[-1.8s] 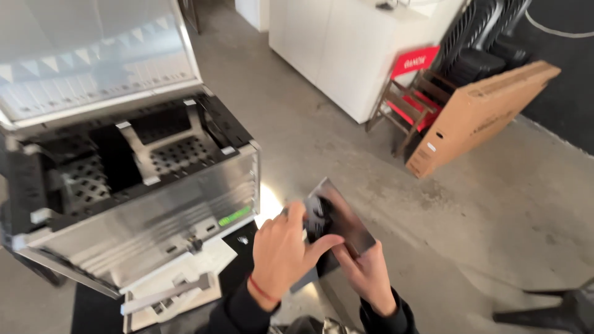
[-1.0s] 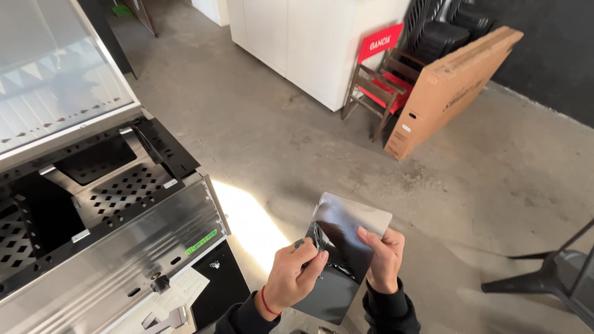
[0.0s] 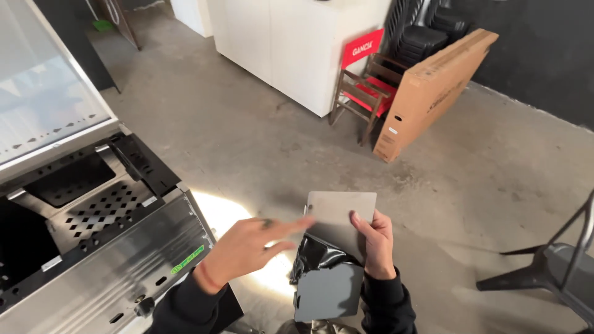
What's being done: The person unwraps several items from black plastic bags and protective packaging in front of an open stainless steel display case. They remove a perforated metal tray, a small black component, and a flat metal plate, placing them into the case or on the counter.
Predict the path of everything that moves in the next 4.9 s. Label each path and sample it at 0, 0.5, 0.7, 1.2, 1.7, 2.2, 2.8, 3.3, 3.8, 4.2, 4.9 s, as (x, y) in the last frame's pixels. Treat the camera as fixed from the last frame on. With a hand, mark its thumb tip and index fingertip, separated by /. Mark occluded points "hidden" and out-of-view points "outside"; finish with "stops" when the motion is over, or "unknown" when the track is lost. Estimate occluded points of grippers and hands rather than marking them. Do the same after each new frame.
flat steel plate with oval hole: (334, 249) (334, 264) (336, 258) (324, 233) (316, 227) (298, 200) (290, 208) (296, 227) (294, 225) (304, 232) (307, 240)
black protective plastic film: (316, 262) (326, 277) (331, 277) (321, 264) (306, 267) (292, 237) (278, 237) (282, 256) (277, 260) (274, 283) (294, 278)
left hand: (288, 242)/(303, 210) (299, 261)/(314, 254) (302, 274)/(313, 262) (298, 288)/(308, 267) (285, 302)/(299, 278) (272, 258)/(278, 228) (300, 237)/(297, 237) (285, 275)/(279, 276) (276, 285)/(268, 289) (287, 298)/(268, 282) (305, 296)/(301, 299)
right hand: (357, 214)/(351, 205) (349, 220)/(341, 216) (353, 216)/(346, 213) (348, 201)/(344, 197) (342, 192)/(339, 191) (327, 170)/(323, 163) (312, 172)/(307, 172) (314, 193)/(310, 196) (308, 198)/(306, 201) (338, 205)/(334, 203) (317, 218)/(318, 214)

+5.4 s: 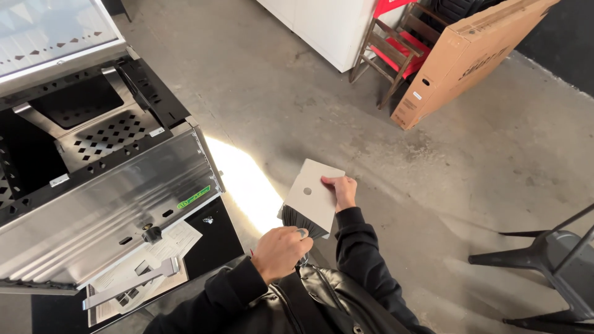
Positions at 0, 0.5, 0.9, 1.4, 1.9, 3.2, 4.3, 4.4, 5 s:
flat steel plate with oval hole: (314, 196) (314, 203) (319, 202) (362, 174) (371, 157) (346, 141) (362, 151) (362, 149) (361, 162)
black protective plastic film: (302, 225) (298, 238) (298, 239) (278, 233) (276, 212) (279, 202) (284, 238) (284, 228) (283, 221)
left hand: (296, 251)/(298, 249) (293, 264)/(292, 264) (292, 266)/(289, 267) (257, 265)/(253, 260) (265, 212)/(257, 185) (270, 183)/(263, 181) (284, 217)/(289, 193) (296, 206)/(282, 184) (268, 205)/(269, 196)
right hand: (325, 177)/(326, 177) (329, 185)/(329, 185) (335, 185)/(335, 185) (375, 154)/(376, 150) (402, 137)/(415, 130) (325, 188)/(330, 154) (337, 194)/(340, 169) (331, 193)/(336, 171) (315, 214)/(330, 186)

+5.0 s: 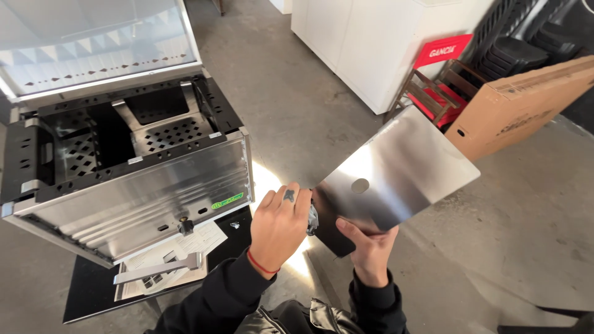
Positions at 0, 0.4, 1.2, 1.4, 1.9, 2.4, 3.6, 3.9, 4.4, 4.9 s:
flat steel plate with oval hole: (388, 180) (366, 183) (367, 176) (355, 178) (322, 199) (282, 181) (190, 167) (185, 165) (214, 168) (210, 170)
black protective plastic film: (312, 218) (277, 216) (263, 233) (249, 218) (266, 181) (227, 158) (114, 155) (108, 149) (57, 141) (126, 141)
left hand: (301, 203)/(304, 194) (285, 195)/(281, 195) (259, 206)/(264, 203) (250, 200)/(244, 200) (266, 173)/(268, 150) (250, 153)/(228, 148) (115, 145)/(114, 137) (125, 138)/(114, 135) (69, 114)/(62, 119) (136, 128)/(128, 125)
right hand: (339, 222)/(357, 198) (329, 224)/(340, 207) (340, 209)/(344, 185) (343, 205)/(341, 189) (328, 206)/(323, 203) (280, 199)/(280, 191) (195, 180)/(198, 173) (189, 179)/(192, 173) (216, 180)/(218, 171) (214, 185)/(215, 176)

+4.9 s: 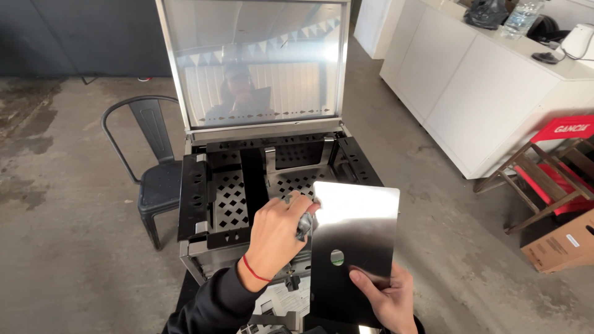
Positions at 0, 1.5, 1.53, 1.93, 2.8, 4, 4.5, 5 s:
flat steel plate with oval hole: (353, 253) (351, 254) (351, 254) (351, 264) (353, 260) (380, 232) (393, 249) (414, 273)
black protective plastic film: (304, 225) (304, 227) (304, 229) (299, 232) (301, 220) (251, 253) (333, 250) (370, 237)
left hand: (315, 213)/(310, 209) (315, 212)/(311, 208) (312, 219)/(313, 211) (321, 215)/(312, 219) (323, 209)/(318, 197) (264, 234)/(262, 223) (342, 225)/(355, 201) (383, 218)/(404, 205)
right hand: (357, 273)/(358, 262) (357, 268)/(352, 257) (358, 269)/(352, 257) (369, 288)/(355, 278) (356, 280)/(358, 270) (384, 236)/(376, 244) (382, 277)/(376, 260) (413, 314)/(381, 289)

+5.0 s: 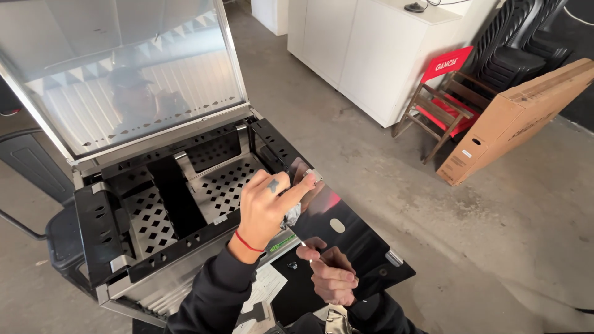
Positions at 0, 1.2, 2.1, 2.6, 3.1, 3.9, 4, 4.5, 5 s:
flat steel plate with oval hole: (343, 232) (345, 243) (344, 256) (336, 226) (327, 219) (325, 229) (339, 227) (375, 206) (398, 206)
black protective plastic film: (292, 214) (287, 223) (289, 240) (295, 305) (346, 312) (342, 324) (347, 321) (375, 299) (346, 239)
left hand: (300, 193)/(313, 176) (298, 193)/(302, 180) (283, 227)/(293, 216) (313, 273)/(304, 272) (349, 280)/(380, 258) (351, 268)/(358, 256) (351, 281)/(360, 268) (407, 281)/(412, 251) (364, 232)/(366, 213)
right hand: (351, 268)/(319, 257) (354, 279)/(319, 270) (327, 275)/(319, 278) (336, 247)/(325, 244) (332, 241)/(338, 234) (344, 259)/(325, 267) (329, 259)/(321, 263) (364, 233)/(362, 224) (389, 217)/(387, 218)

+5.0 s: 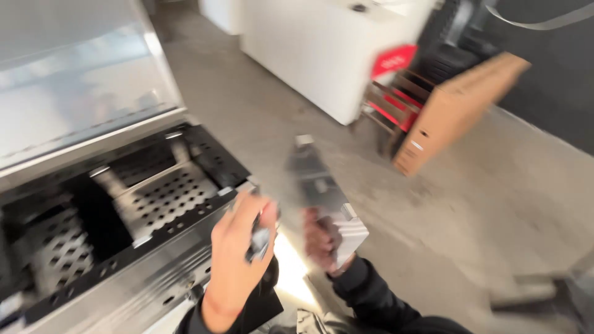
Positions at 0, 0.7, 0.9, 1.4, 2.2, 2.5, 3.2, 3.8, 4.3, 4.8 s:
flat steel plate with oval hole: (326, 199) (284, 223) (247, 221) (131, 179) (128, 211) (107, 206) (112, 208) (143, 226) (147, 228) (156, 229)
black protective plastic film: (259, 239) (213, 310) (159, 322) outside (13, 239) (9, 240) stops
left hand: (280, 231)/(277, 211) (217, 280)/(211, 268) (163, 280)/(173, 270) outside (19, 198)/(23, 212) (18, 202)/(20, 215) stops
right hand: (319, 212)/(316, 213) (272, 258)/(271, 239) (297, 247)/(282, 226) (229, 170)/(229, 155) (133, 199)/(133, 198) (112, 203)/(113, 199) (121, 208)/(119, 197) (154, 232)/(163, 229) (163, 237)/(173, 235) (170, 239)/(182, 236)

